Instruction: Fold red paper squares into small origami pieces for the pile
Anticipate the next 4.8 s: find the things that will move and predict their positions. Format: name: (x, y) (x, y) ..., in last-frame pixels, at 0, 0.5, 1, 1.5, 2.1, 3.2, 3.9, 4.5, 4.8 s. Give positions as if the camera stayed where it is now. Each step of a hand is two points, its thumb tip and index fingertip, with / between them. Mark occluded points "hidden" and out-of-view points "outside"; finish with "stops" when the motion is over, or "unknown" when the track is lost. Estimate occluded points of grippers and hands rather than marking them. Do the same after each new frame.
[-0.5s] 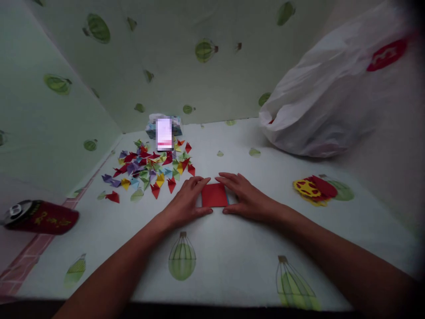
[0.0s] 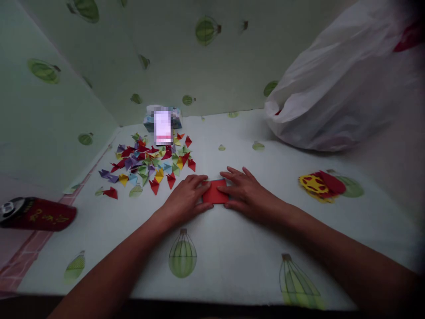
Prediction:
red paper square for origami: (216, 191) (215, 190) (216, 187) (215, 187) (218, 189) (214, 194) (189, 168) (218, 192) (218, 188)
flat red paper square: hidden hidden hidden hidden (221, 191) (223, 194) (217, 186) (220, 180) (220, 180)
left hand: (212, 205)/(212, 185) (211, 201)/(212, 185) (205, 191)/(211, 186) (206, 186)/(210, 187) (205, 182)/(205, 186) (210, 187)/(208, 190) (177, 170)/(170, 173) (213, 193)/(206, 189) (207, 190)/(206, 188)
right hand: (226, 203)/(218, 192) (225, 199)/(219, 196) (226, 192)/(216, 194) (225, 189)/(216, 190) (229, 182)/(233, 191) (226, 184)/(230, 190) (228, 192)/(225, 199) (224, 193)/(223, 195) (228, 193)/(221, 189)

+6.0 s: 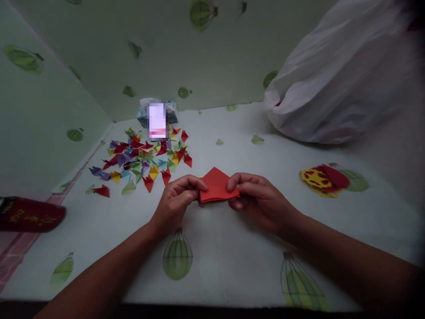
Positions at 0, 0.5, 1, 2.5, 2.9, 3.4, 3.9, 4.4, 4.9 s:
red paper square for origami: (218, 191) (215, 184) (215, 191) (213, 200) (211, 201) (211, 198) (215, 197) (214, 205) (213, 199)
left hand: (199, 192)/(205, 190) (203, 187)/(202, 187) (210, 189)/(204, 189) (213, 196)/(208, 205) (214, 195)/(207, 204) (220, 204)/(209, 211) (217, 199)/(210, 207) (219, 201)/(211, 210) (216, 195)/(210, 201)
right hand: (233, 189)/(231, 189) (229, 179)/(227, 187) (224, 189)/(229, 199) (217, 196)/(230, 210) (217, 195)/(231, 211) (219, 195)/(235, 208) (222, 192)/(227, 204) (218, 193)/(230, 208) (219, 187)/(225, 200)

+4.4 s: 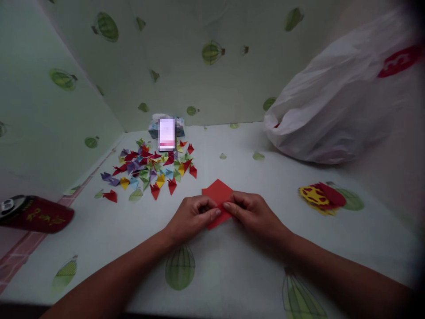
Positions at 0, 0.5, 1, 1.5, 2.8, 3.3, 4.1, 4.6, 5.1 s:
left hand: (223, 211)/(215, 219) (221, 204)/(215, 211) (219, 207)/(215, 215) (218, 207)/(215, 215) (216, 204)/(213, 204) (215, 202)/(215, 202) (218, 202)/(215, 201) (218, 204)/(214, 205) (214, 201)/(210, 200)
right hand: (222, 203)/(234, 218) (224, 197)/(229, 210) (221, 215)/(229, 224) (223, 205)/(226, 213) (225, 206)/(223, 205) (226, 208)/(221, 210) (225, 207)/(224, 209) (226, 208)/(226, 209) (230, 200)/(230, 202)

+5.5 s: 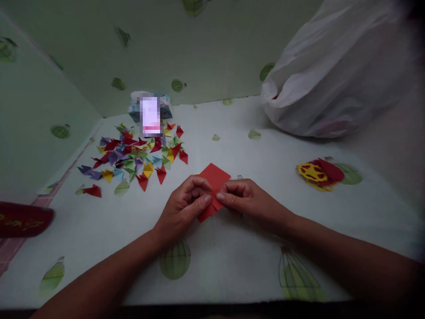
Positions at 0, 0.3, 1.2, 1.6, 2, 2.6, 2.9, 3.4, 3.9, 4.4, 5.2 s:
red paper square for origami: (211, 207) (212, 204) (212, 209) (210, 211) (210, 209) (215, 194) (217, 204) (214, 206) (214, 207) (213, 210) (214, 205)
left hand: (213, 196)/(209, 193) (214, 195)/(215, 191) (218, 196)/(214, 200) (218, 197)/(210, 206) (217, 196)/(210, 205) (212, 195)/(211, 199) (218, 201)/(211, 201) (212, 198)/(208, 195) (212, 199)/(208, 196) (213, 202)/(210, 199) (206, 192)/(207, 189)
right hand: (214, 194)/(230, 206) (216, 191)/(234, 204) (215, 194)/(235, 205) (214, 195)/(235, 209) (211, 197)/(230, 211) (213, 194)/(222, 213) (213, 195)/(220, 200) (218, 200)/(218, 198) (218, 198)/(218, 197) (214, 203)/(218, 201) (222, 202)/(221, 201)

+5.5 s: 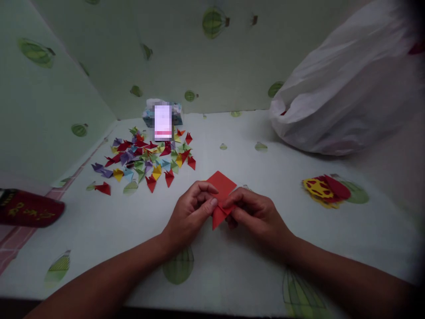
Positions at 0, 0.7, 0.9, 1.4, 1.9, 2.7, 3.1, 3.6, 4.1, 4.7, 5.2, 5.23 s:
left hand: (218, 199)/(216, 194) (216, 197)/(212, 195) (215, 197)/(213, 195) (221, 198)/(216, 200) (221, 197)/(216, 207) stops
right hand: (229, 210)/(227, 212) (226, 195)/(223, 209) (220, 200)/(229, 217) (221, 201)/(233, 216) (222, 202)/(235, 218) (221, 202)/(231, 212) (227, 191)/(236, 210) (220, 202)/(231, 214) (220, 206)/(229, 217) (218, 206)/(230, 214) (221, 198)/(230, 212) (222, 198)/(230, 212)

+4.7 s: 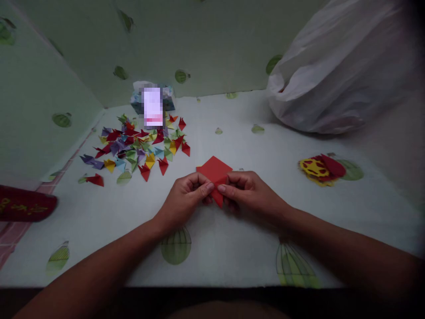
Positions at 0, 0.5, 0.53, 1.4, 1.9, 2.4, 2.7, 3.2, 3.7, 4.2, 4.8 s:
red paper square for origami: (217, 192) (219, 193) (219, 193) (217, 184) (219, 185) (228, 189) (227, 190) (225, 188) (226, 191) (220, 195) (227, 192)
left hand: (218, 185)/(212, 193) (218, 184)/(211, 193) (218, 184)/(212, 193) (215, 179)/(209, 192) (213, 179)/(210, 187) (221, 191)/(218, 189) (227, 195)/(219, 189) (223, 196)/(219, 188) (221, 205)/(224, 190) (216, 195)/(215, 194) (221, 200)/(214, 179)
right hand: (212, 189)/(225, 198) (216, 181)/(225, 195) (216, 182)/(225, 195) (216, 185)/(222, 198) (219, 190)/(220, 196) (225, 191)/(224, 195) (227, 192)/(226, 195) (227, 191)/(222, 189) (229, 194)/(224, 189) (229, 195)/(226, 195) (236, 189)/(226, 189)

